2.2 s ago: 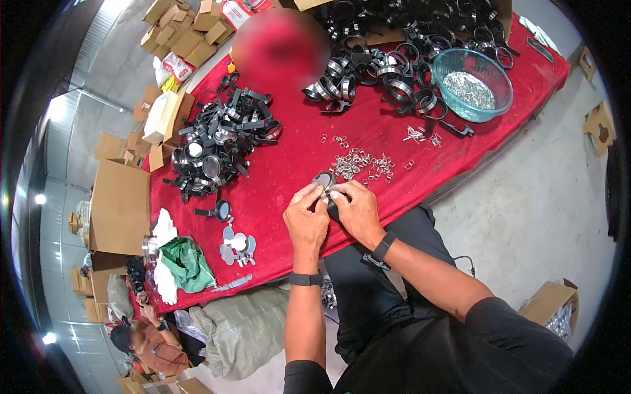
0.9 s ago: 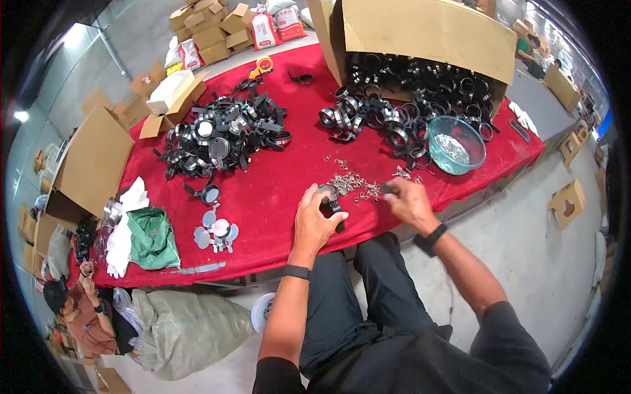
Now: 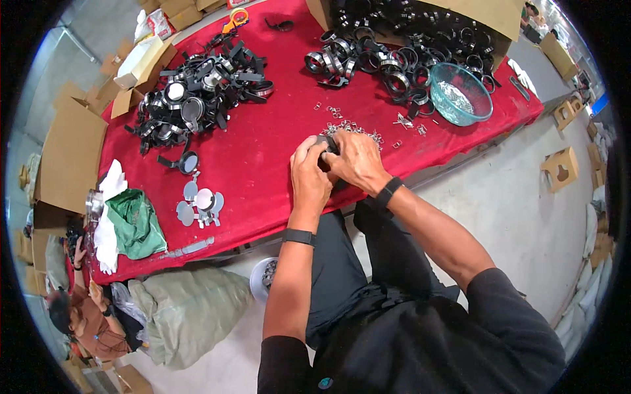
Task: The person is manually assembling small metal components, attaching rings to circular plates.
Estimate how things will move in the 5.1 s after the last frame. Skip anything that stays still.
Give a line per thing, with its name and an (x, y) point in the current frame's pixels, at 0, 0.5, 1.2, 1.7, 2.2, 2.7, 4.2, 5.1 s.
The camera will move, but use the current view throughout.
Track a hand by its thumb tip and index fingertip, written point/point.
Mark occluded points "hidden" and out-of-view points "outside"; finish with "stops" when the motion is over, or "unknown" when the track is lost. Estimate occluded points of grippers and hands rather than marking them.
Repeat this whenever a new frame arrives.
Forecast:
black handled ring with round metal lid: (327, 151) (314, 153) hidden hidden hidden hidden hidden hidden
black and steel ring with handle: (420, 102) (420, 102) (420, 102) (420, 102) (410, 95) (362, 113) (318, 143) (324, 142)
round metal plate with tab: (204, 199) (204, 199) (204, 199) (204, 199) (203, 200) (204, 198) (233, 172) (356, 164)
left hand: (334, 162)/(323, 144) (330, 175)/(305, 150) (233, 107)/(207, 103) (208, 214)/(197, 204) (205, 216)/(190, 206) (218, 222)/(204, 212) (210, 169)/(229, 150) (304, 158)/(307, 139)
right hand: (331, 153)/(340, 148) (403, 127)/(401, 117) (403, 130)/(403, 122) (433, 125)/(435, 109) (416, 87)/(416, 84) (395, 106)/(387, 100) (323, 165)/(328, 145) (373, 174)/(367, 168)

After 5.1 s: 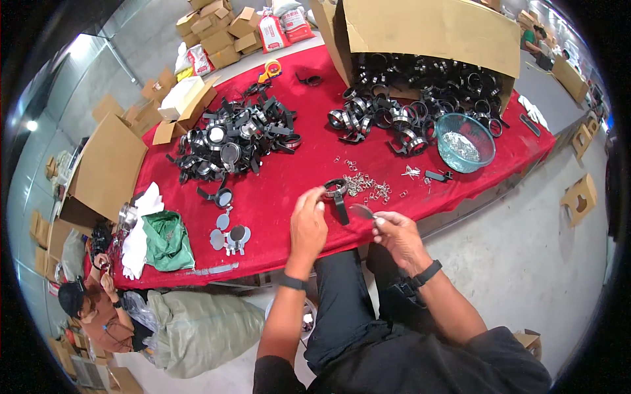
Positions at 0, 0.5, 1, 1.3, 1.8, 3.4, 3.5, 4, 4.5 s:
black and steel ring with handle: (336, 191) (322, 195) (320, 205) (321, 209) (321, 209) (322, 208) (320, 209) (310, 209) (312, 210)
round metal plate with tab: (362, 211) (400, 213) (329, 192) (319, 201) (320, 201) (322, 202) (322, 203) (310, 202) (314, 203)
left hand: (319, 204)/(322, 188) (319, 209)/(316, 199) (320, 213)/(308, 195) (325, 211)/(309, 196) (325, 212)/(312, 197) (324, 213)/(311, 196) (324, 211)/(312, 192) (316, 212)/(301, 195) (317, 214)/(308, 202)
right hand: (378, 220)/(373, 214) (410, 225)/(408, 220) (342, 196)/(342, 187) (334, 205)/(333, 199) (333, 205)/(333, 199) (334, 213)/(334, 211) (334, 213)/(334, 210) (326, 211)/(325, 209) (328, 209)/(328, 209)

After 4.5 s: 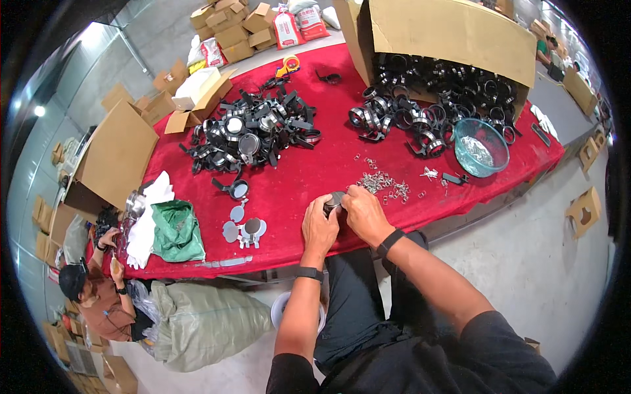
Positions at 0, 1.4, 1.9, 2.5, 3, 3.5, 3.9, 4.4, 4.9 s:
left hand: (336, 210)/(327, 197) (325, 210)/(321, 196) (339, 224)/(325, 200) (338, 222)/(325, 197) (342, 217)/(328, 192) (340, 215)/(330, 192) (332, 207)/(331, 193) stops
right hand: (348, 205)/(349, 206) (332, 197)/(335, 205) (385, 198)/(384, 193) (419, 191)/(418, 187) (368, 199)/(363, 192) (352, 198)/(344, 192) (348, 202)/(338, 195) (346, 202)/(334, 195) (347, 202)/(341, 190)

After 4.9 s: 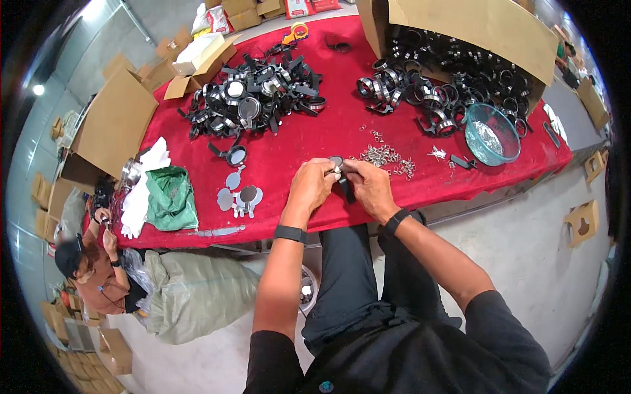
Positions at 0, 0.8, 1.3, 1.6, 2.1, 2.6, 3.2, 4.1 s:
right hand: (350, 174)/(345, 161) (353, 185)/(349, 172) (353, 188)/(345, 174) (354, 188)/(346, 174) (383, 182)/(381, 169) (449, 176)/(454, 178) (428, 172)/(427, 169) (347, 171)/(341, 168)

